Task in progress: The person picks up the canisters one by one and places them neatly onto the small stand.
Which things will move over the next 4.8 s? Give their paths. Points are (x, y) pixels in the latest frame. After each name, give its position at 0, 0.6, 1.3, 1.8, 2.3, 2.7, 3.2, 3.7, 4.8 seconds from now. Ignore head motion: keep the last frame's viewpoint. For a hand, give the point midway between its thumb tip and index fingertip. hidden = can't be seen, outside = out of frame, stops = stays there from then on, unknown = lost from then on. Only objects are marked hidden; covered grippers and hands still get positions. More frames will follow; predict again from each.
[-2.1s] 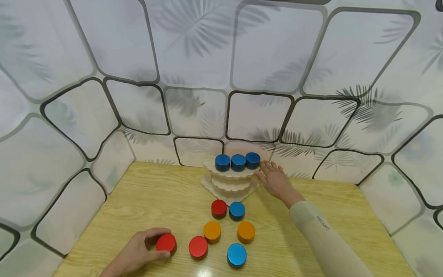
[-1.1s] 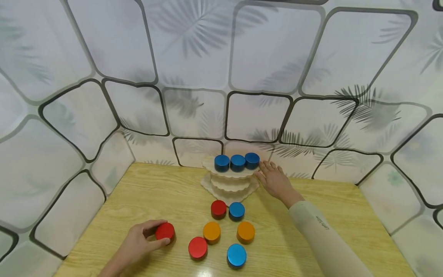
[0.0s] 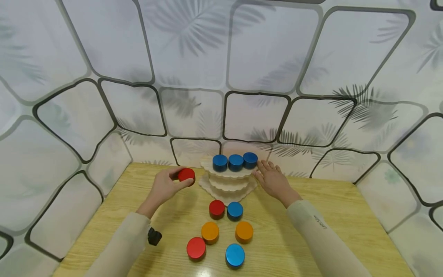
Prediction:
red round canister: (186, 176) (196, 164) (201, 159) (204, 159) stops
left hand: (190, 174) (197, 161) (202, 155) (206, 154) (207, 153) (207, 151) (205, 151) (198, 159) (204, 206)

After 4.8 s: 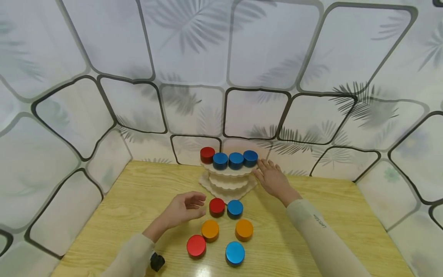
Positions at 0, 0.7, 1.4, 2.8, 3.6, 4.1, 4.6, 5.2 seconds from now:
orange round canister: (210, 230) (210, 230) (210, 229) (213, 224) (224, 199) (229, 191) (231, 187) (232, 185)
left hand: (205, 204) (209, 222) (210, 225) (214, 222) (225, 197) (231, 191) (233, 186) (233, 184)

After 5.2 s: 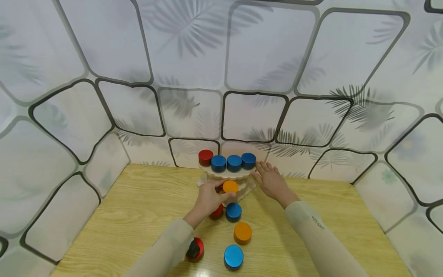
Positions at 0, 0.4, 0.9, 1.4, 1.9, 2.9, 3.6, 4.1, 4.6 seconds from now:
orange round canister: (230, 188) (232, 188) (232, 187) (232, 186) (236, 184) (239, 182) stops
left hand: (232, 186) (233, 186) (233, 186) (230, 187) (232, 185) (234, 186) (217, 194) (215, 203) (217, 205)

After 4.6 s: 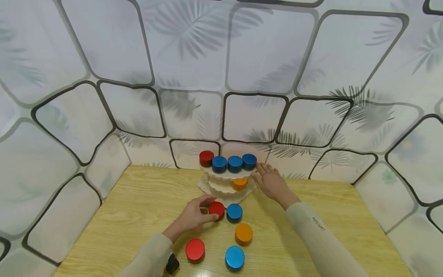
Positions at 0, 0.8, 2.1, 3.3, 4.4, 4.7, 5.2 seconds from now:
red round canister: (217, 210) (216, 210) (216, 200) (221, 189) (224, 185) stops
left hand: (218, 206) (217, 209) (218, 199) (223, 189) (219, 185) stops

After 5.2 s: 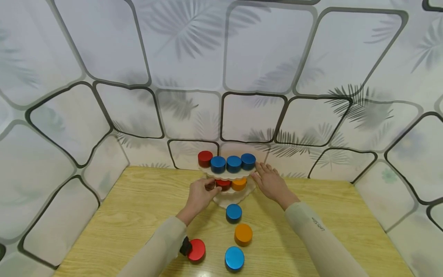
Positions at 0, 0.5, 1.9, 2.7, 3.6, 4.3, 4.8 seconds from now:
left hand: (219, 184) (219, 184) (203, 206) (196, 235) (197, 246) (198, 248) (198, 241)

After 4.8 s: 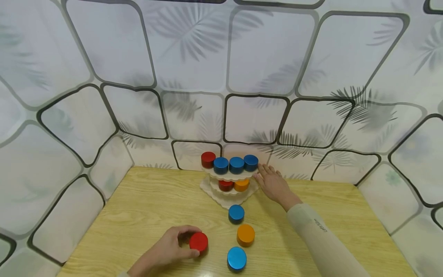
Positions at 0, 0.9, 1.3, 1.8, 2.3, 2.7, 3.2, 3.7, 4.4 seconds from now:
red round canister: (199, 243) (199, 209) (203, 197) (204, 189) (207, 184) (210, 182) stops
left hand: (201, 241) (202, 206) (205, 195) (206, 187) (208, 182) (211, 180) stops

